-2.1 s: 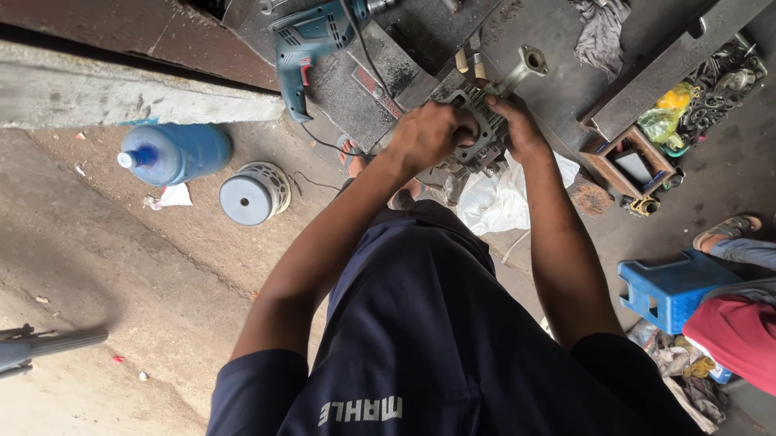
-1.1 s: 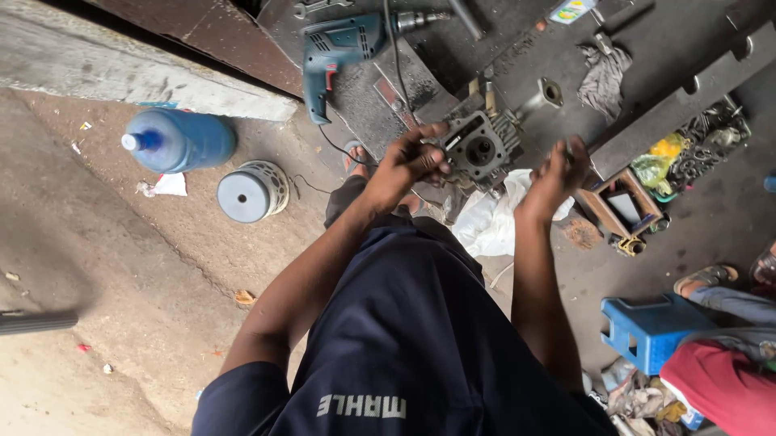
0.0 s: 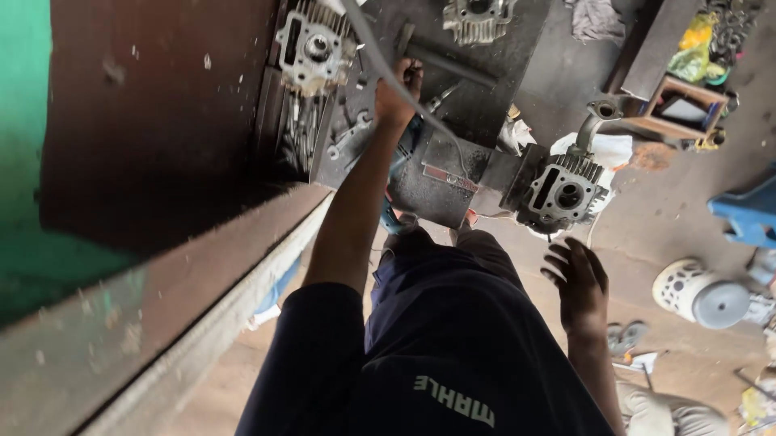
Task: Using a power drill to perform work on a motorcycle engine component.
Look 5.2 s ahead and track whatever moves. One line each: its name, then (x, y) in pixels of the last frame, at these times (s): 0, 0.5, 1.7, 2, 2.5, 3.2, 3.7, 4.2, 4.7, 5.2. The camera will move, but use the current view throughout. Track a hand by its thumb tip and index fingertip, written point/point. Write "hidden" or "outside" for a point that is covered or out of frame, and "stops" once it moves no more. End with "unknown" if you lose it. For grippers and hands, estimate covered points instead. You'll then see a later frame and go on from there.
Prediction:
teal corded power drill: (409, 139) (409, 139) (360, 198) (483, 253) (561, 286) (574, 285) (574, 283) (564, 282) stops
left hand: (419, 71)/(415, 66) (412, 73)/(410, 66) (394, 211)/(342, 180) (475, 275)/(446, 240) (575, 370)/(523, 291) (591, 353)/(539, 287) (588, 351)/(538, 288) (576, 347)/(530, 285) (580, 351)/(528, 287) (581, 351)/(532, 287)
right hand: (577, 248)/(563, 237) (542, 260)/(531, 252) (490, 245)/(489, 209) (485, 252)/(467, 224) (571, 228)/(545, 249) (572, 215)/(554, 243) (574, 216)/(556, 243) (573, 213)/(554, 241) (569, 217)/(543, 243) (573, 213)/(545, 238)

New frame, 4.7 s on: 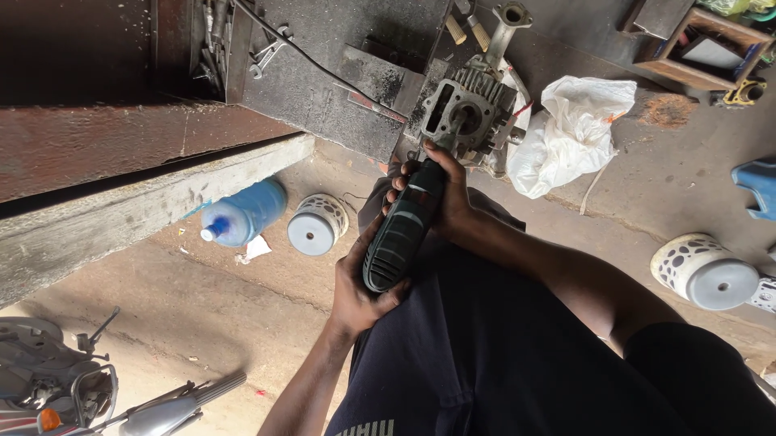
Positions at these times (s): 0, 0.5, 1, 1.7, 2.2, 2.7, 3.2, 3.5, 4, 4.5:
teal corded power drill: (409, 216) (411, 214) (420, 212) (416, 214) (425, 213) (411, 213) (399, 206) (397, 199) (399, 193) (400, 209)
left hand: (408, 283)/(380, 216) (409, 283)/(382, 216) (417, 283)/(389, 212) (414, 287)/(385, 213) (412, 292)/(390, 211) (407, 281)/(381, 202) (390, 273)/(372, 197) (384, 267)/(370, 188) (384, 260)/(369, 176) (382, 277)/(374, 194)
right hand: (433, 144)/(406, 172) (434, 139)/(406, 166) (444, 140)/(415, 167) (439, 143)/(409, 169) (455, 139)/(421, 164) (433, 150)/(411, 167) (425, 146)/(402, 163) (427, 143)/(401, 158) (428, 137)/(402, 150) (434, 152)/(407, 162)

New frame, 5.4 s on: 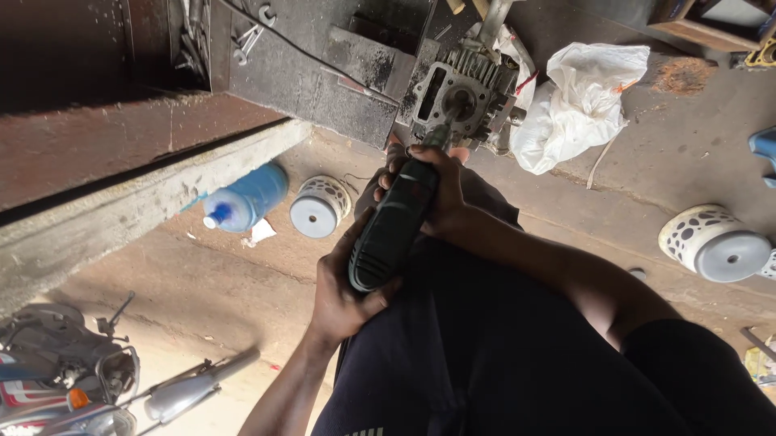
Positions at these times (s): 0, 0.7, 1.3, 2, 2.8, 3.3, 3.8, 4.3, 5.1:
teal corded power drill: (399, 214) (415, 220) (422, 221) (420, 217) (420, 223) (417, 220) (420, 219) (424, 220) (477, 135)
left hand: (397, 284)/(369, 210) (423, 289)/(384, 220) (430, 287)/(390, 218) (427, 287)/(388, 216) (422, 291)/(387, 221) (420, 293)/(386, 220) (424, 292)/(388, 220) (428, 294)/(392, 220) (533, 190)/(515, 169)
right hand: (418, 151)/(393, 169) (427, 153)/(400, 182) (434, 151)/(410, 179) (433, 147)/(409, 176) (437, 156)/(412, 183) (433, 153)/(411, 182) (433, 152)/(409, 180) (442, 152)/(418, 180) (484, 119)/(463, 128)

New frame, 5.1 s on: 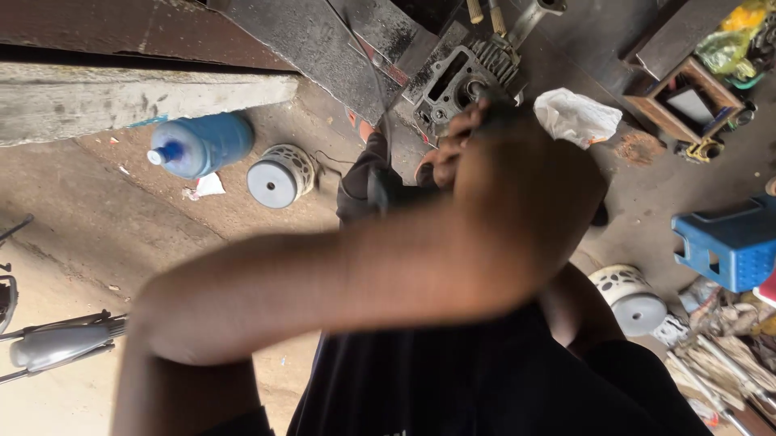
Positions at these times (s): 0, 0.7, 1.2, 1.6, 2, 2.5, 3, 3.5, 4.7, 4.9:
teal corded power drill: (500, 121) (389, 176) (406, 197) (408, 196) (408, 196) (407, 197) (426, 195) (404, 203) (346, 154) (346, 146)
left hand: (547, 182)/(534, 158) (385, 227)/(375, 178) (399, 252)/(373, 185) (403, 253)/(377, 181) (408, 268)/(378, 197) (402, 256)/(375, 183) (417, 254)/(392, 182) (396, 257)/(384, 183) (326, 196)/(333, 129) (323, 188)/(331, 118)
right hand: (501, 113)/(483, 113) (442, 174)/(441, 180) (407, 215)/(394, 166) (421, 211)/(399, 168) (431, 219)/(396, 175) (407, 210)/(395, 168) (437, 202)/(413, 166) (414, 200)/(413, 173) (356, 141)/(364, 123) (357, 134)/(365, 117)

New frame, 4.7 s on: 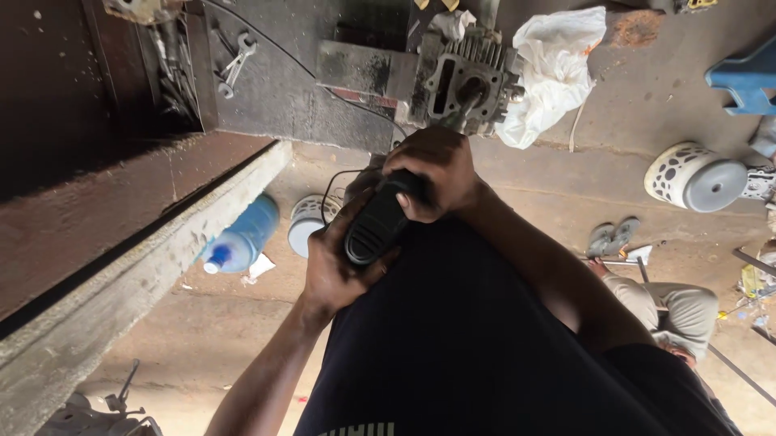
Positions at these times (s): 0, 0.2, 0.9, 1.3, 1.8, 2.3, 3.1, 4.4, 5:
teal corded power drill: (390, 206) (387, 199) (372, 188) (366, 186) (386, 185) (412, 195) (415, 206) (457, 223) (445, 203)
left hand: (392, 250)/(368, 191) (386, 246)/(363, 184) (370, 235)/(352, 172) (367, 234)/(350, 169) (386, 236)/(359, 168) (410, 245)/(385, 179) (426, 249)/(391, 195) (471, 269)/(417, 226) (461, 248)/(427, 196)
right hand: (395, 192)/(392, 170) (392, 185)/(390, 165) (377, 174)/(378, 155) (372, 175)/(378, 157) (380, 207)/(382, 152) (407, 217)/(410, 163) (415, 213)/(404, 178) (463, 226)/(439, 199) (454, 168)/(440, 159)

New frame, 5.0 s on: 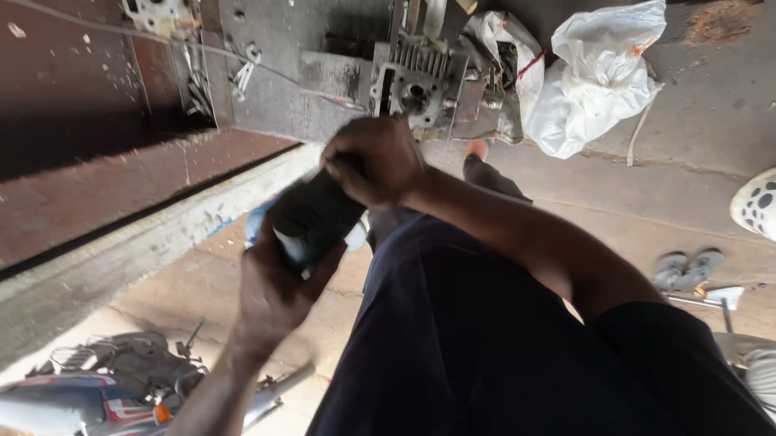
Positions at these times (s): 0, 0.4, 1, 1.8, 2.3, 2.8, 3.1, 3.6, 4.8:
teal corded power drill: (325, 203) (338, 220) (314, 63) (368, 228) (436, 188) (485, 52) (423, 85) hidden (274, 85)
left hand: (336, 246)/(304, 195) (360, 264)/(313, 213) (335, 91)/(298, 47) (370, 275)/(337, 229) (472, 238)/(476, 192) (520, 179)/(513, 144) (526, 146)/(527, 113) (508, 52)/(495, 11) (260, 133)/(271, 71)
right hand: (334, 172)/(330, 163) (340, 201)/(336, 186) (384, 33)/(374, 27) (369, 210)/(361, 196) (489, 179)/(435, 145) (459, 184)/(441, 158) (449, 171)/(432, 135) (400, 184)/(376, 143) (280, 108)/(300, 68)

